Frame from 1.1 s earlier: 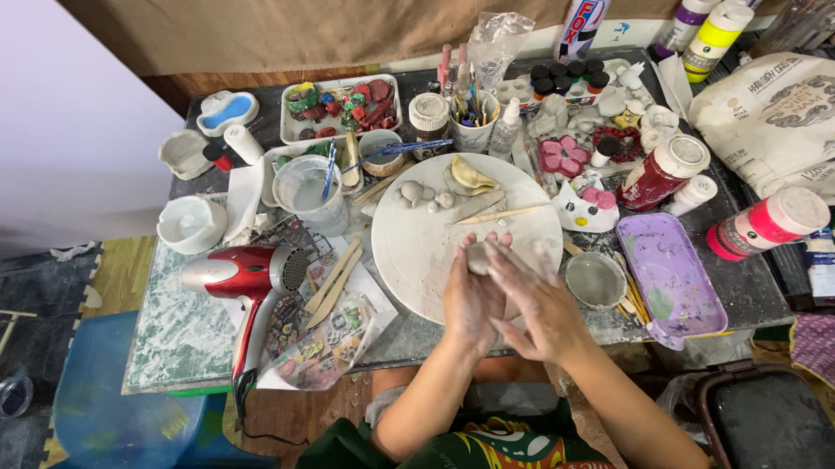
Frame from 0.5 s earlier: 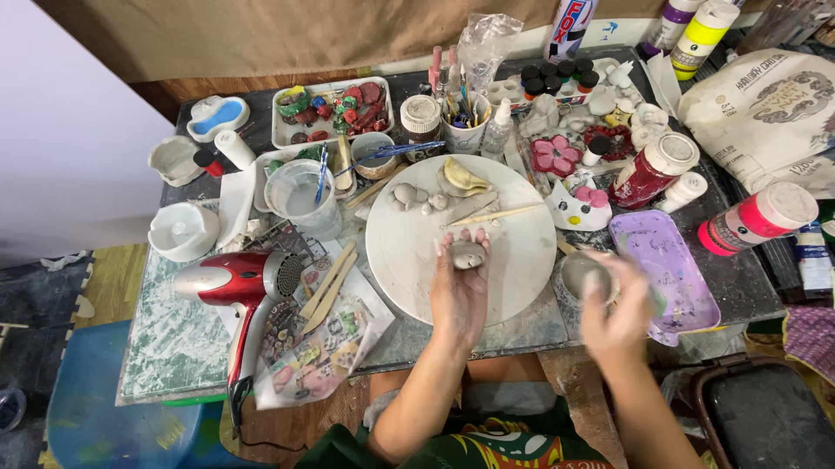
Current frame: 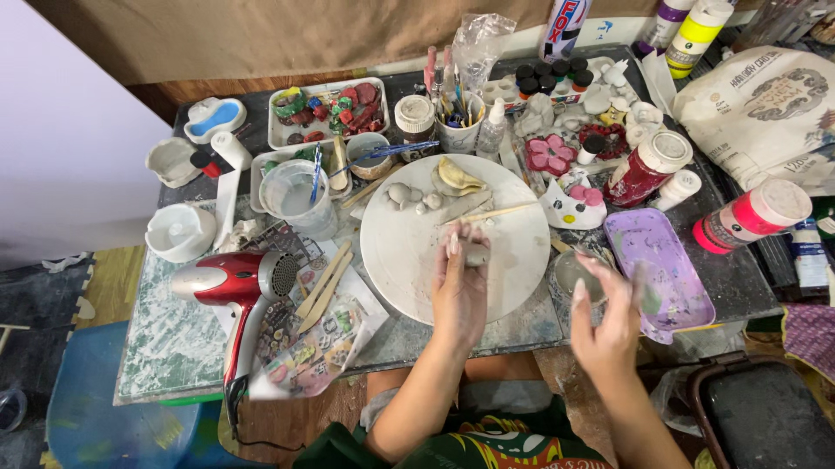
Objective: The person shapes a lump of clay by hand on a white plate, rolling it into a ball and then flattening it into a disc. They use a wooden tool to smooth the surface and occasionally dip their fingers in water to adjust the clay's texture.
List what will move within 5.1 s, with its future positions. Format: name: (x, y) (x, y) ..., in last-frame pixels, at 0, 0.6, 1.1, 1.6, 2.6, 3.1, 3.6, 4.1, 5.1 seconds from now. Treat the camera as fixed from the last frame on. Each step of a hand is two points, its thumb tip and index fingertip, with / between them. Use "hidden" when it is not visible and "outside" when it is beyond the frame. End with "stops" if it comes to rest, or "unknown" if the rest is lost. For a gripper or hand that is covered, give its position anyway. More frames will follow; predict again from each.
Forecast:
grey clay disc: (472, 255) (464, 259) (463, 259) (455, 273) (444, 269) (453, 269) stops
left hand: (455, 245)/(458, 226) (437, 252)/(463, 232) (435, 255)/(466, 234) (438, 257)/(465, 245) (409, 246)/(438, 222) (426, 242)/(453, 224) (431, 246)/(449, 234) (435, 248)/(473, 237) (441, 239)/(467, 231)
right hand: (567, 288)/(583, 264) (478, 320)/(474, 265) (468, 325)/(460, 269) (472, 331)/(482, 277) (557, 303)/(567, 279) (479, 322)/(476, 285) (479, 320)/(473, 271) (474, 335)/(453, 288) (484, 309)/(464, 271)

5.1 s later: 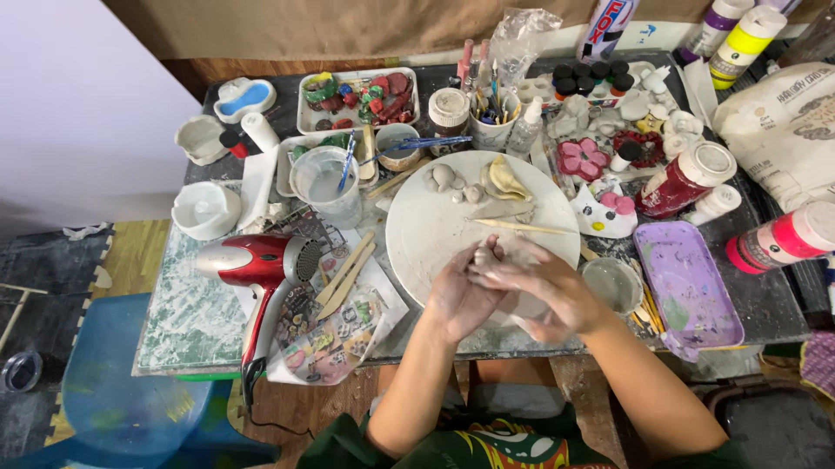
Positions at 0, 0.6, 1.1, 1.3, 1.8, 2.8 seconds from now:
left hand: (470, 238)/(498, 233) (464, 238)/(492, 232) (444, 241)/(467, 238) (450, 239)/(473, 231) (454, 248)/(490, 237) (472, 246)/(478, 227)
right hand: (513, 314)/(497, 273) (553, 318)/(532, 280) (593, 300)/(604, 286) (602, 293)/(606, 273) (490, 311)/(487, 259) (622, 291)/(631, 277)

